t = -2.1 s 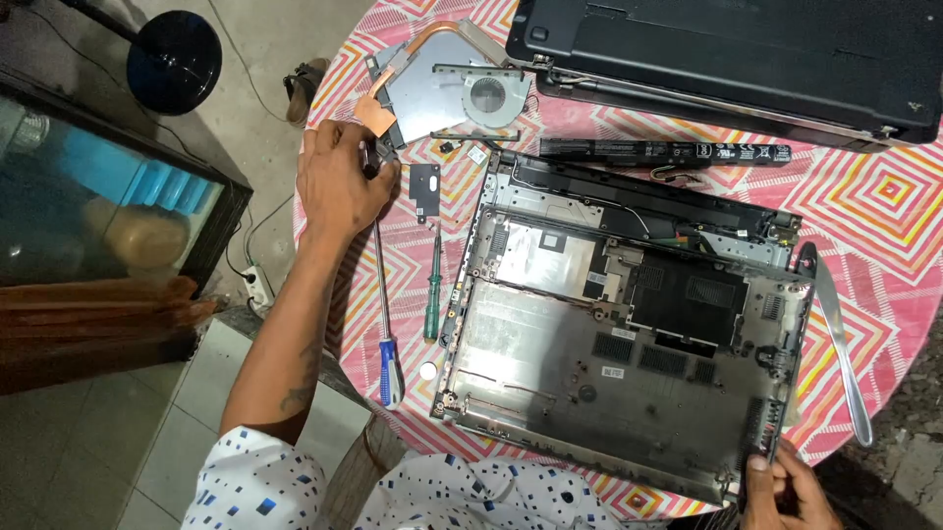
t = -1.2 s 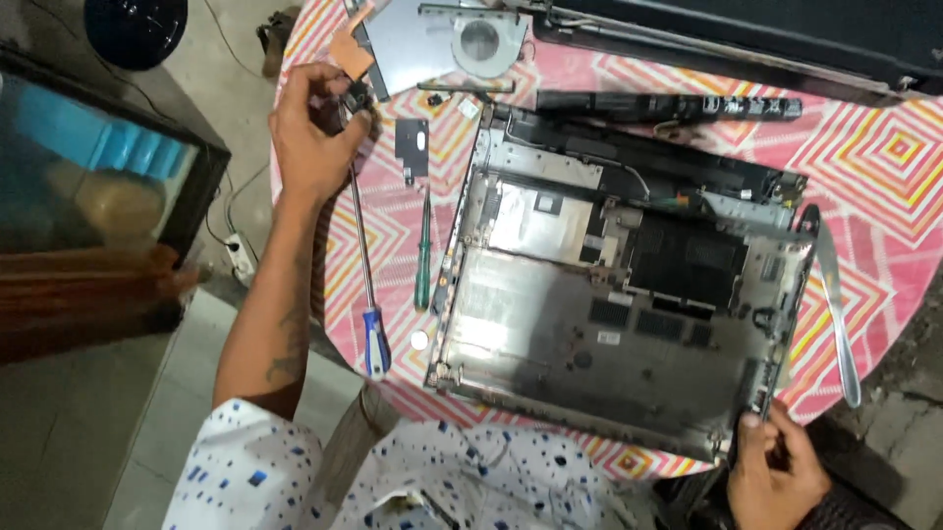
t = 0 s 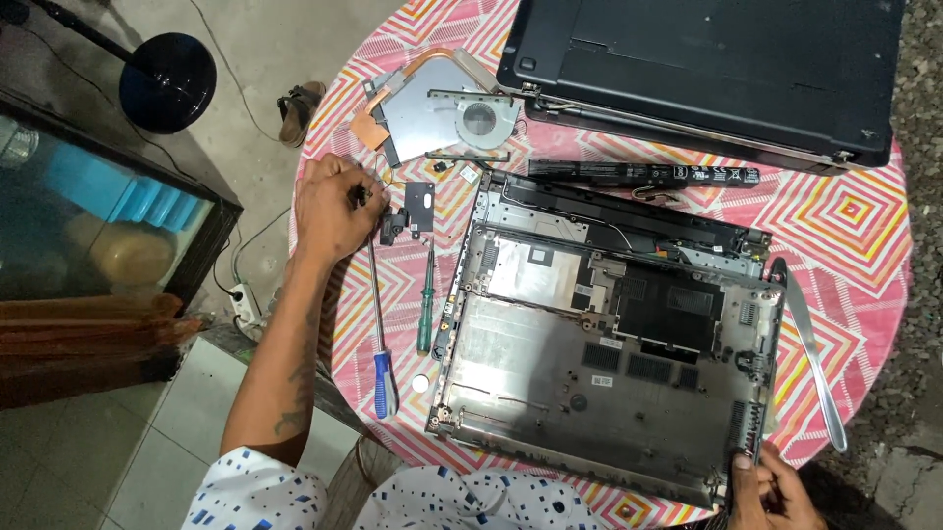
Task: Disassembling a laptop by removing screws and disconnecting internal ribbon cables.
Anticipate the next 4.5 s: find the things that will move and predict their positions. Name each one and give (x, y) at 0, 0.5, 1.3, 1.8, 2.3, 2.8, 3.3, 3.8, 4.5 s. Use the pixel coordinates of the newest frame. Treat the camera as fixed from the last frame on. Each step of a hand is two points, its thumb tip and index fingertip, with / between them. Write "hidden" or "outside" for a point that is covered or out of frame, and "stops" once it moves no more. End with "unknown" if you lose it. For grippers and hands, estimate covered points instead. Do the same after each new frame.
flat black speaker module with white oval: (420, 205) (420, 205) (498, 353) (547, 446) (535, 393) (528, 381) (599, 388) (761, 405) (699, 444)
small black wired speaker module: (392, 227) (387, 202) (465, 294) (477, 316) (486, 332) (493, 344) (478, 344) (466, 306) (463, 276)
left hand: (381, 191)/(376, 190) (373, 171)/(389, 180) (388, 277)/(426, 271) (563, 399)/(590, 398) (566, 348)/(584, 355) (494, 312)/(502, 316) (485, 362)/(476, 329) (466, 321)/(465, 297) (451, 284)/(466, 260)
right hand: (741, 455)/(764, 443) (741, 455)/(767, 442) (769, 471)/(782, 450) (606, 424)/(603, 403) (538, 425)/(565, 380) (531, 420)/(545, 368) (622, 405)/(619, 381) (781, 458)/(789, 436) (705, 497)/(724, 464)

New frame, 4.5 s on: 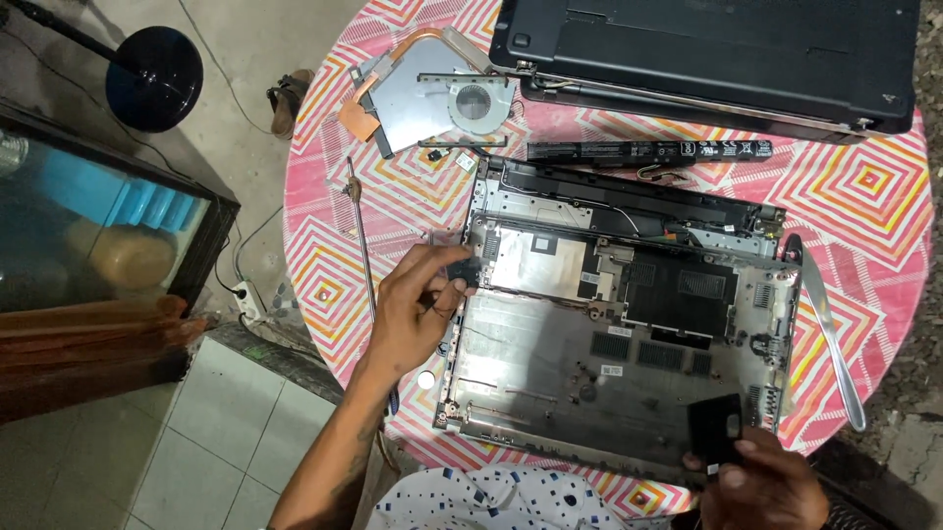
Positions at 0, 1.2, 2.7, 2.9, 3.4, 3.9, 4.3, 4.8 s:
flat black speaker module with white oval: (716, 431) (754, 425) (762, 416) (758, 415) (751, 406) (727, 402) (704, 386) (703, 379)
small black wired speaker module: (466, 271) (470, 251) (484, 251) (482, 251) (483, 248) (486, 241) (480, 245) (478, 246)
left hand: (453, 279)/(469, 254) (471, 267)/(449, 271) (494, 270)/(477, 238) (474, 272)/(488, 228) (482, 262)/(484, 225) (480, 248)/(488, 222) (476, 245)/(483, 223) (471, 235)/(472, 234)
right hand: (723, 485)/(742, 451) (752, 488)/(784, 441) (770, 462)/(794, 434) (764, 467)/(788, 432) (766, 460)/(778, 420) (729, 445)/(755, 417) (714, 419)/(733, 397) (706, 416)/(733, 392)

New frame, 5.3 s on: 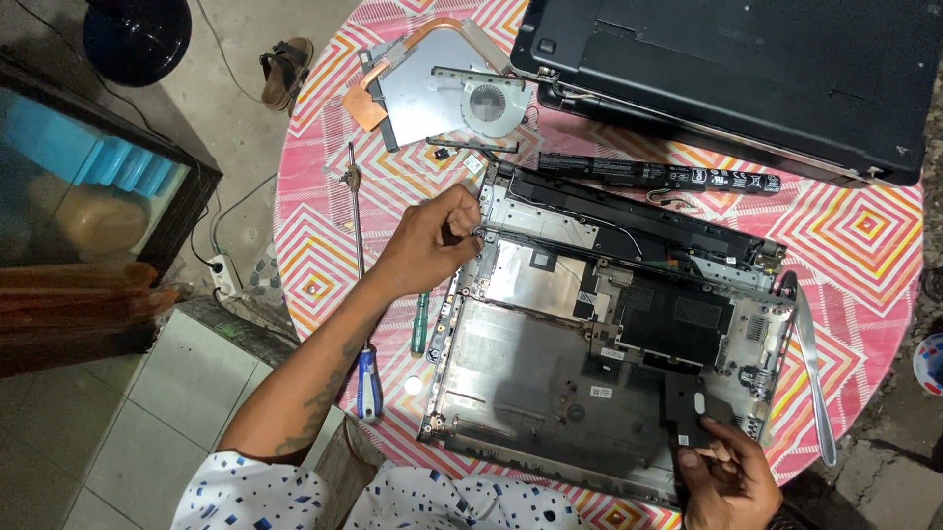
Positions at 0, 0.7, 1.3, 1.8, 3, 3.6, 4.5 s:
flat black speaker module with white oval: (685, 408) (677, 398) (682, 379) hidden (689, 381) stops
silver butter knife: (813, 374) (813, 374) (813, 374) (813, 374) (813, 374) (813, 374) (795, 395)
left hand: (476, 243)/(472, 228) (478, 245)/(485, 229) (496, 241)/(491, 242) (500, 234)/(485, 244) (495, 244)/(487, 235) (421, 153)/(415, 176) (431, 165)/(423, 180)
right hand: (683, 443)/(710, 420) (684, 440)/(705, 415) (663, 426)/(677, 406) (585, 312)/(598, 295) (568, 316)/(557, 301) (494, 314)/(474, 305) (796, 407)/(819, 398)

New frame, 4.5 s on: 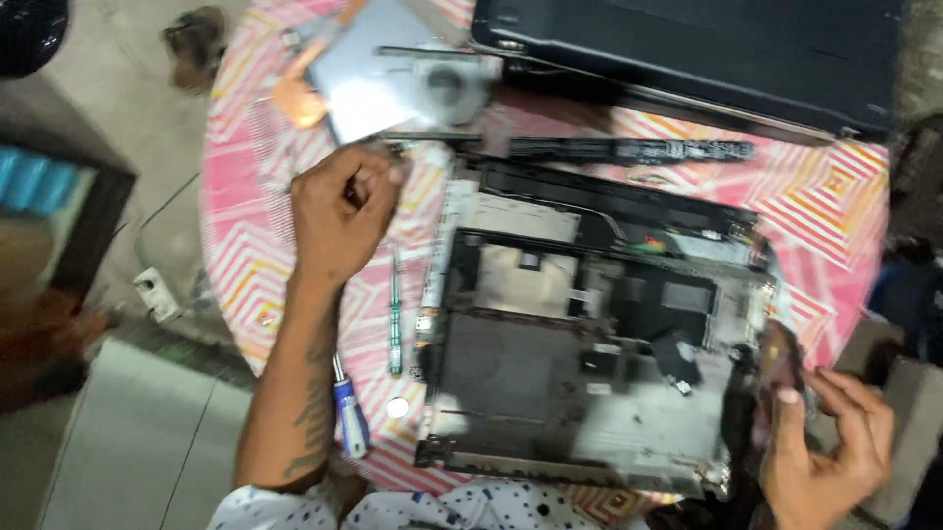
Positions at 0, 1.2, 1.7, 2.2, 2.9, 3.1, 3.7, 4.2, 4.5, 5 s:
green screwdriver: (395, 321) (395, 321) (395, 321) (379, 308) (379, 300) (388, 303) (605, 335) (609, 284) (602, 274) (580, 276)
silver butter knife: (781, 361) (821, 379) (860, 293) (819, 294) stops
left hand: (395, 165)/(388, 183) (462, 207)/(457, 214) (406, 247)/(377, 246) (403, 232)/(369, 243) (402, 232)/(383, 252) (406, 227)/(380, 250) (499, 264)/(489, 269) (521, 237)/(514, 236) (493, 229)/(494, 225) (488, 227)/(492, 229)
right hand: (793, 382)/(814, 370) (812, 429)/(814, 421) (860, 335)/(869, 317) (818, 312)/(840, 298) (817, 317)/(831, 299) (817, 317)/(830, 299) (643, 353)/(681, 289) (539, 254)/(541, 241) (538, 246)/(541, 242) (523, 245)/(525, 247)

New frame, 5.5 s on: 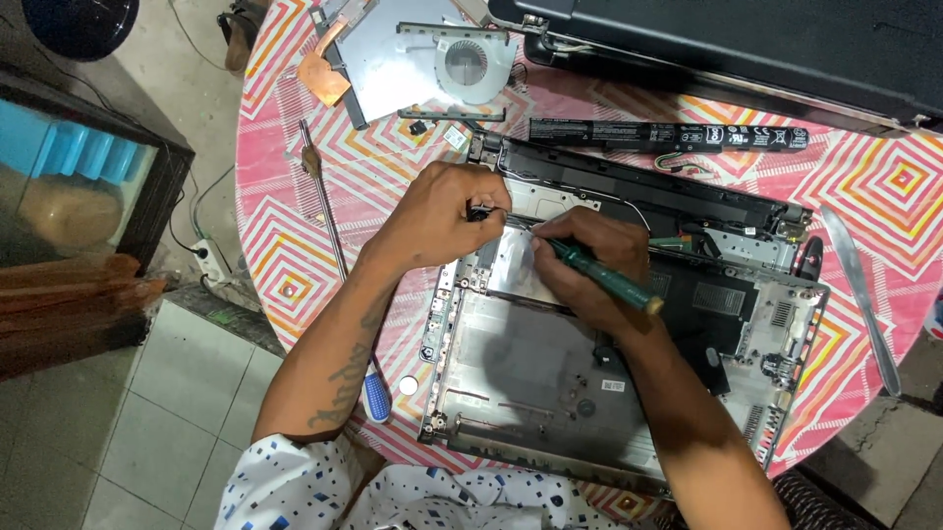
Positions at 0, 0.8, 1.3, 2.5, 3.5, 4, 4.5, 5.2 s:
green screwdriver: (595, 269) (590, 273) (582, 275) (591, 274) (587, 276) (623, 267) (632, 277) (617, 277)
right hand: (534, 235)/(538, 237) (532, 236)/(532, 241) (529, 239)/(528, 242) (537, 240)/(535, 242) (536, 242)/(532, 244) (553, 234)/(548, 231) (575, 245)/(573, 238) (563, 246)/(559, 246)

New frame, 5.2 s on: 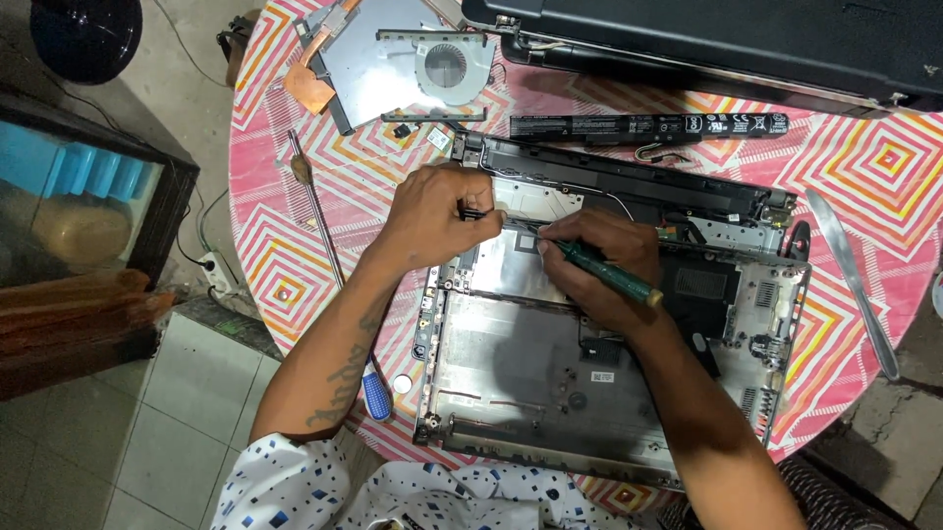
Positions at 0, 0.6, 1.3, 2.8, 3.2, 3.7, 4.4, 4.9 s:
green screwdriver: (597, 266) (601, 268) (599, 268) (602, 262) (606, 259) (602, 261) (625, 261) (618, 266)
left hand: (497, 218)/(474, 222) (501, 217)/(475, 219) (502, 216)/(476, 219) (504, 216)/(476, 218) (505, 216)/(477, 217) (503, 217)/(477, 218) (502, 217)/(478, 218) (508, 216)/(493, 218)
right hand: (542, 239)/(539, 239) (545, 240)/(542, 240) (543, 240)/(540, 240) (544, 233)/(544, 235) (548, 229)/(552, 230) (541, 234)/(545, 239) (555, 229)/(561, 233) (558, 234)/(558, 243)

